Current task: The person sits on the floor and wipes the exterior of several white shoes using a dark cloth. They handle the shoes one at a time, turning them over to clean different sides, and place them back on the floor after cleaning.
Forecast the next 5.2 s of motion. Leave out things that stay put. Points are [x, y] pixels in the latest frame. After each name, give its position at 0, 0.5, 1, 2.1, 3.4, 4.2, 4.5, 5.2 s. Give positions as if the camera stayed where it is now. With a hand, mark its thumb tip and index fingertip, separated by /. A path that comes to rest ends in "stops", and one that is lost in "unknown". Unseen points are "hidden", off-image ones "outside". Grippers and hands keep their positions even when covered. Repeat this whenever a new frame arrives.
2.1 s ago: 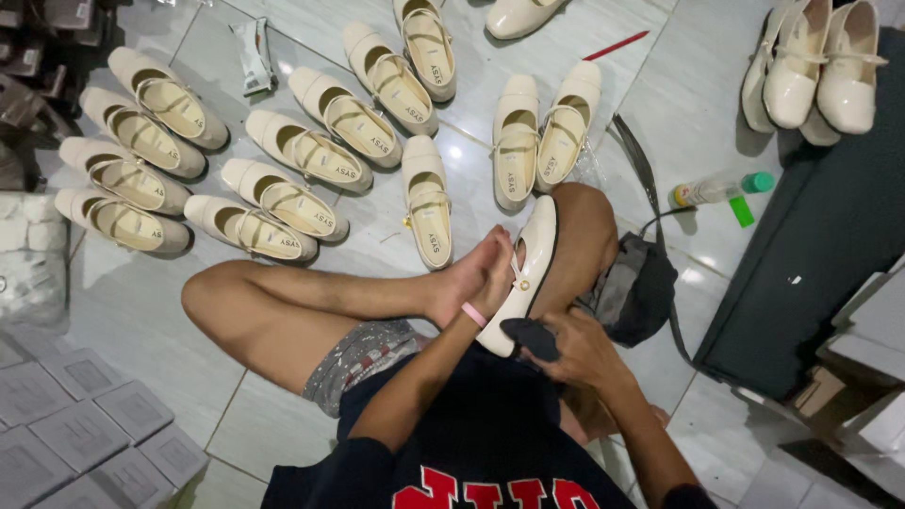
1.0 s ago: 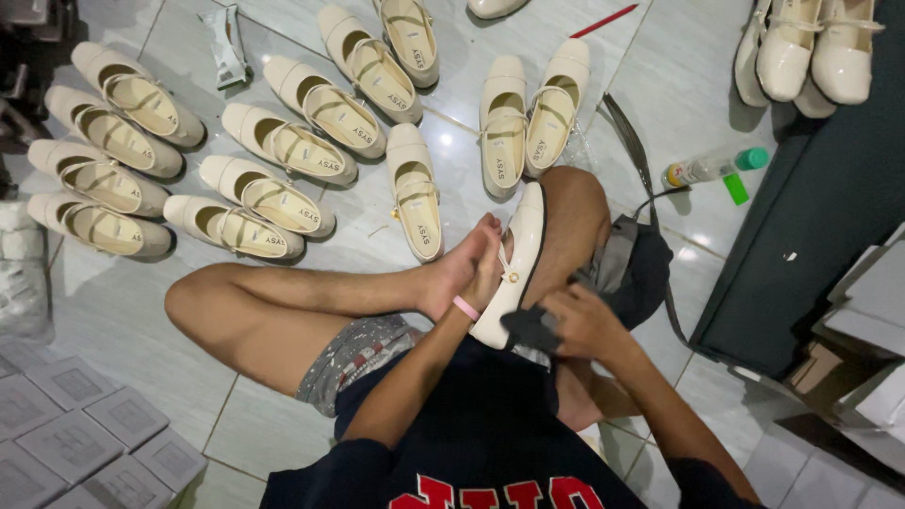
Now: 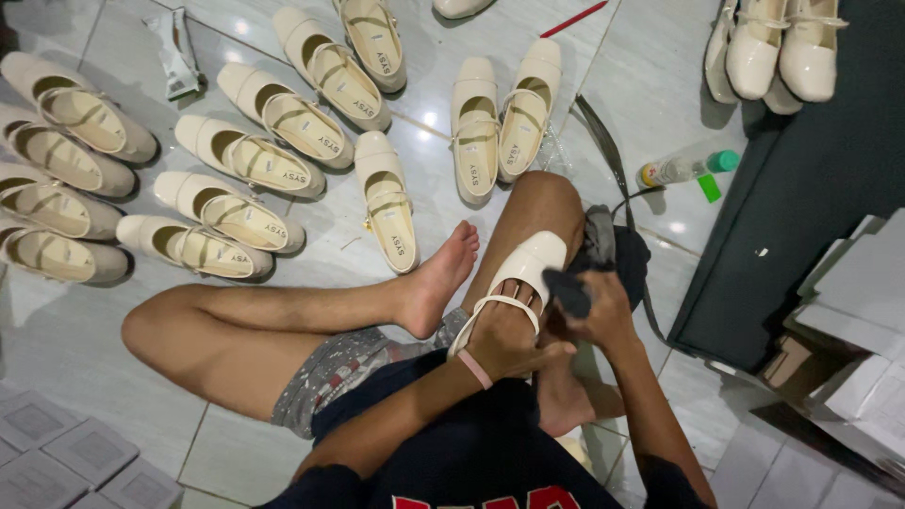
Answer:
cream Mary Jane shoe: [512, 291] [518, 300] [531, 320] [531, 320] [524, 340] [499, 347] [471, 342] [482, 345]
dark cloth: [597, 264] [596, 252] [605, 281] [630, 267] [637, 324] [629, 321] [618, 304] [607, 317]
left hand: [572, 353]/[546, 291] [578, 353]/[539, 289] [590, 410]/[578, 356] [567, 353]/[567, 321] [565, 408]/[576, 348] [547, 405]/[562, 355] [522, 400]/[525, 360] [532, 392]/[529, 359]
right hand: [558, 296]/[575, 277] [556, 279]/[575, 261] [558, 321]/[576, 301] [603, 291]/[619, 284] [562, 367]/[607, 361] [565, 361]/[603, 350] [576, 356]/[592, 343] [576, 376]/[587, 351]

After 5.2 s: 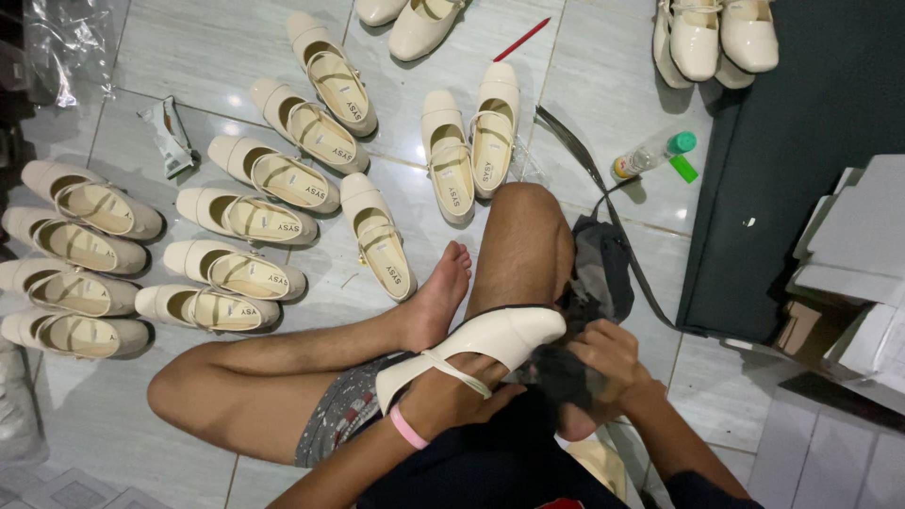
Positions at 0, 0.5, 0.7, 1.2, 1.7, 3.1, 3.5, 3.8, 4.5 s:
cream Mary Jane shoe: [468, 355] [504, 320] [518, 317] [535, 252] [475, 250] [505, 304] [492, 307] [475, 294] [488, 282]
dark cloth: [583, 311] [604, 284] [611, 290] [603, 279] [567, 290] [628, 237] [641, 240] [637, 240] [636, 252]
clear bottle with green cap: [652, 156] [652, 156] [652, 156] [652, 156] [652, 156] [651, 149] [726, 164] [740, 166] [666, 173]
left hand: [521, 395]/[516, 363] [551, 364]/[543, 317] [564, 362]/[554, 300] [583, 304]/[573, 260] [512, 263]/[510, 246] [531, 386]/[528, 358] [454, 328]/[499, 276] [434, 361]/[476, 296] [414, 322]/[455, 262]
right hand: [563, 373]/[568, 347] [634, 301]/[608, 273] [662, 289]/[659, 309] [598, 293]/[584, 296] [599, 330]/[589, 316] [664, 135]/[688, 137] [754, 175]/[731, 160] [757, 182]/[733, 157] [691, 176]/[721, 176]

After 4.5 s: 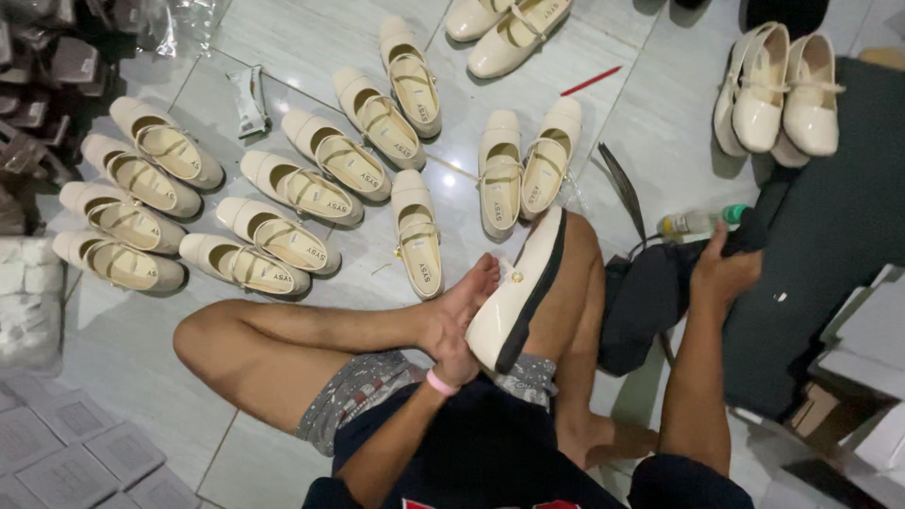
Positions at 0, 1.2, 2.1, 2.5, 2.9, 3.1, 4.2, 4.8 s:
cream Mary Jane shoe: [518, 290] [537, 292] [525, 299] [515, 293] [505, 288] [530, 308] [488, 299] [511, 310]
dark cloth: [653, 293] [593, 326] [605, 309] [602, 300] [595, 318] [605, 328] [584, 308] [592, 314]
left hand: [441, 313]/[486, 265] [450, 305]/[509, 283] [428, 300]/[489, 296] [422, 300]/[481, 302] [455, 285]/[488, 258] [447, 290]/[514, 267] [431, 256]/[480, 239] [472, 256]/[494, 242]
right hand: [721, 230]/[750, 236] [508, 373]/[528, 366] [559, 305]/[572, 303] [546, 313]/[560, 316] [520, 371]/[536, 337] [525, 343]/[552, 320] [523, 308]/[516, 285] [546, 376]/[547, 359]

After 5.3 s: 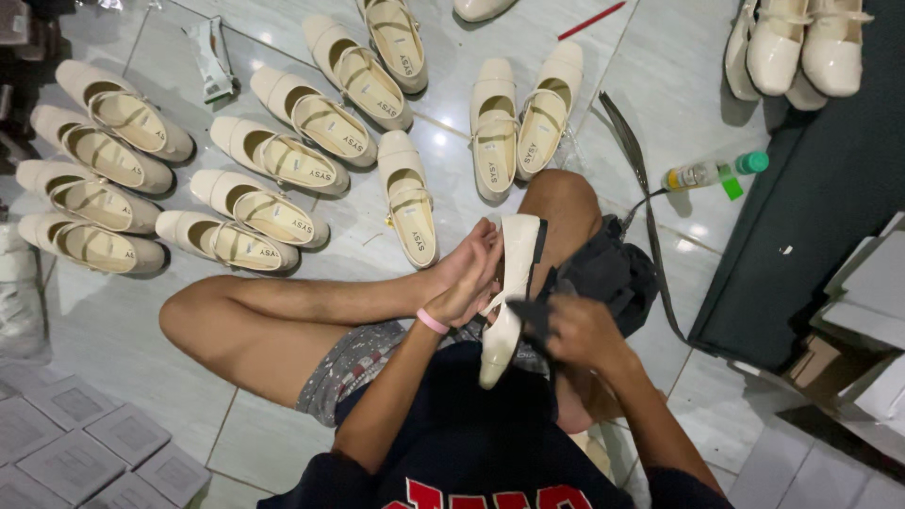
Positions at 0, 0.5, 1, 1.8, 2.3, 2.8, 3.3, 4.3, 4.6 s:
cream Mary Jane shoe: [512, 294] [513, 315] [510, 317] [527, 268] [509, 288] [507, 287] [506, 289] [500, 284] [496, 285]
left hand: [475, 239]/[509, 232] [487, 281]/[491, 220] [495, 275]/[495, 227] [498, 304]/[539, 258] [487, 325]/[527, 289] [457, 313]/[507, 279] [457, 310]/[512, 274] [452, 304]/[502, 267] [443, 304]/[481, 251]
right hand: [542, 347]/[554, 337] [558, 345]/[564, 329] [552, 305]/[563, 295] [539, 328]/[564, 314] [536, 335]/[557, 327] [520, 328]/[536, 329] [520, 322]/[537, 321] [527, 323]/[536, 323] [521, 343]/[547, 335]

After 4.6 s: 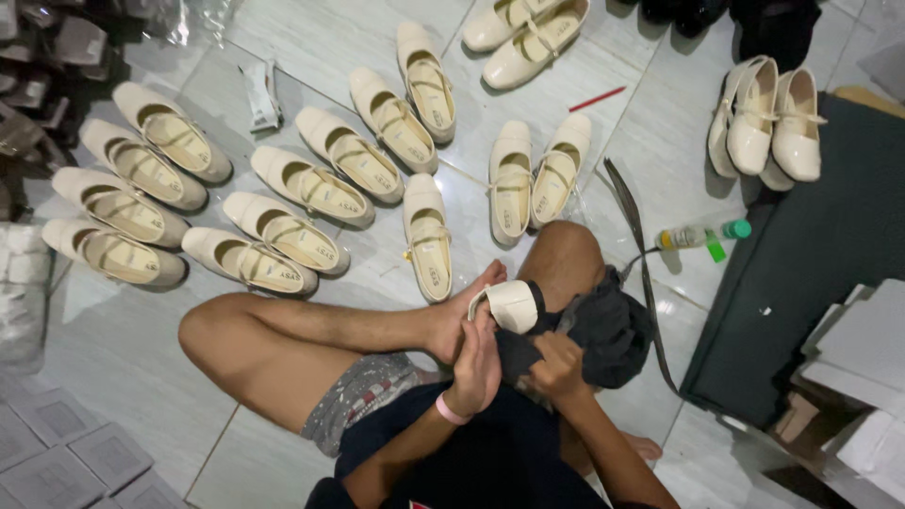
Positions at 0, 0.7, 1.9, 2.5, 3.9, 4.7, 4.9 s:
cream Mary Jane shoe: [506, 307] [466, 215] [462, 201] [462, 216] stops
cream Mary Jane shoe: [427, 238] [427, 238] [427, 238] [428, 232] [388, 203] [389, 190] [387, 190]
dark cloth: [594, 335] [595, 327] [596, 319] [652, 303] [671, 296] [575, 217] [567, 211]
clear bottle with green cap: [703, 235] [703, 235] [703, 235] [708, 237] [660, 147] stops
left hand: [461, 318]/[494, 275] [487, 299]/[495, 279] [471, 268]/[474, 260] [460, 224]/[425, 203] [444, 274]/[423, 254] [463, 249]/[433, 243] [465, 247]/[433, 241]
right hand: [520, 369]/[545, 363] [547, 324]/[556, 317] [617, 297]/[615, 304] [707, 231]/[753, 237] [787, 208]/[815, 257] [485, 206]/[490, 199] [480, 209]/[485, 201]

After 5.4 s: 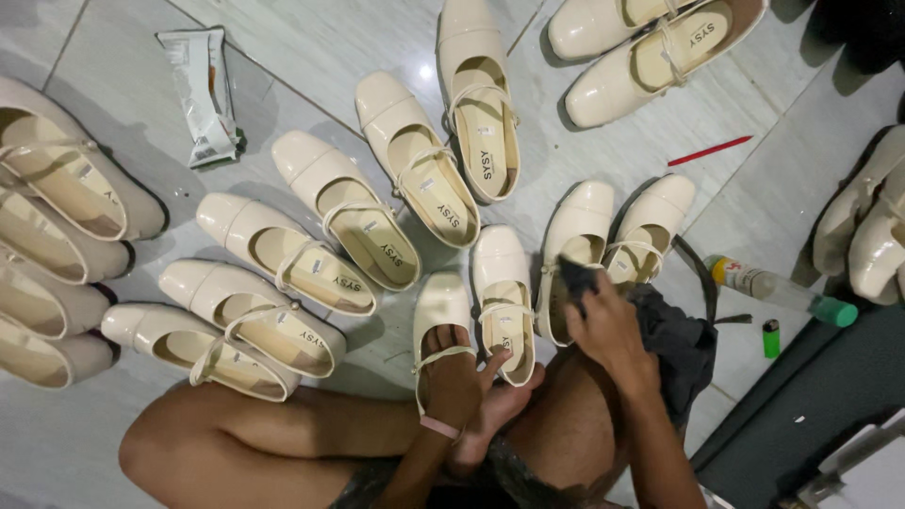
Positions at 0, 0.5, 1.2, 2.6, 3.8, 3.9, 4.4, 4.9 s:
cream Mary Jane shoe: [444, 344] [444, 340] [517, 453] outside outside outside outside outside
dark cloth: [660, 336] [641, 330] [703, 400] [675, 505] outside outside outside outside
left hand: [511, 354]/[462, 337] [510, 348]/[459, 328] [470, 448]/[517, 347] outside outside/[558, 498] outside/[553, 491] outside outside
right hand: [570, 307]/[578, 299] [512, 281]/[519, 272] [669, 402]/[662, 382] outside outside outside outside outside

